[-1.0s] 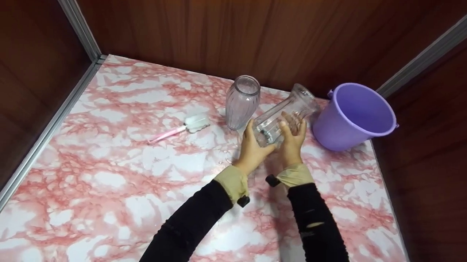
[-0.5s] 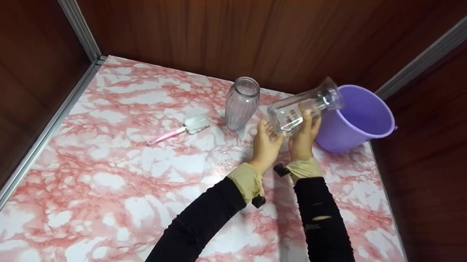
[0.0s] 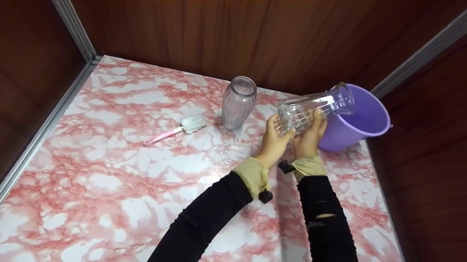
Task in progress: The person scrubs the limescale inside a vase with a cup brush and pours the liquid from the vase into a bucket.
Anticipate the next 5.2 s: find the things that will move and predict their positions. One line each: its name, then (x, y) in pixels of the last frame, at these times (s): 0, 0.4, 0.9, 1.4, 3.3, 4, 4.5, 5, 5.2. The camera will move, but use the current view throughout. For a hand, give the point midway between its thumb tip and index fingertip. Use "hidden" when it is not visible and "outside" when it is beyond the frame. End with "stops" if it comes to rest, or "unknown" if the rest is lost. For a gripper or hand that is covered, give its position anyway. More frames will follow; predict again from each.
clear glass vase with flared neck: (314, 108) (318, 110) (323, 107) (328, 106) (347, 101) (333, 107) (315, 111) (296, 119) (291, 122)
left hand: (289, 120) (292, 116) (299, 112) (304, 108) (333, 110) (313, 118) (293, 116) (280, 125) (277, 129)
right hand: (321, 108) (323, 108) (327, 104) (335, 98) (356, 102) (344, 101) (322, 108) (300, 117) (296, 120)

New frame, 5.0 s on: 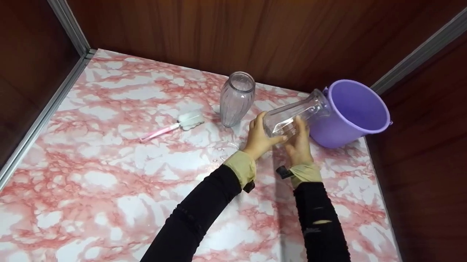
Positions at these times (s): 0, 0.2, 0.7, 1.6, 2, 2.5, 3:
clear glass vase with flared neck: (296, 116) (290, 119) (280, 124) (269, 123) (268, 116) (266, 109) hidden
left hand: (279, 122) (276, 126) (266, 132) (258, 131) (258, 126) (256, 125) unknown
right hand: (299, 113) (296, 117) (283, 122) (272, 120) (271, 116) (271, 109) unknown

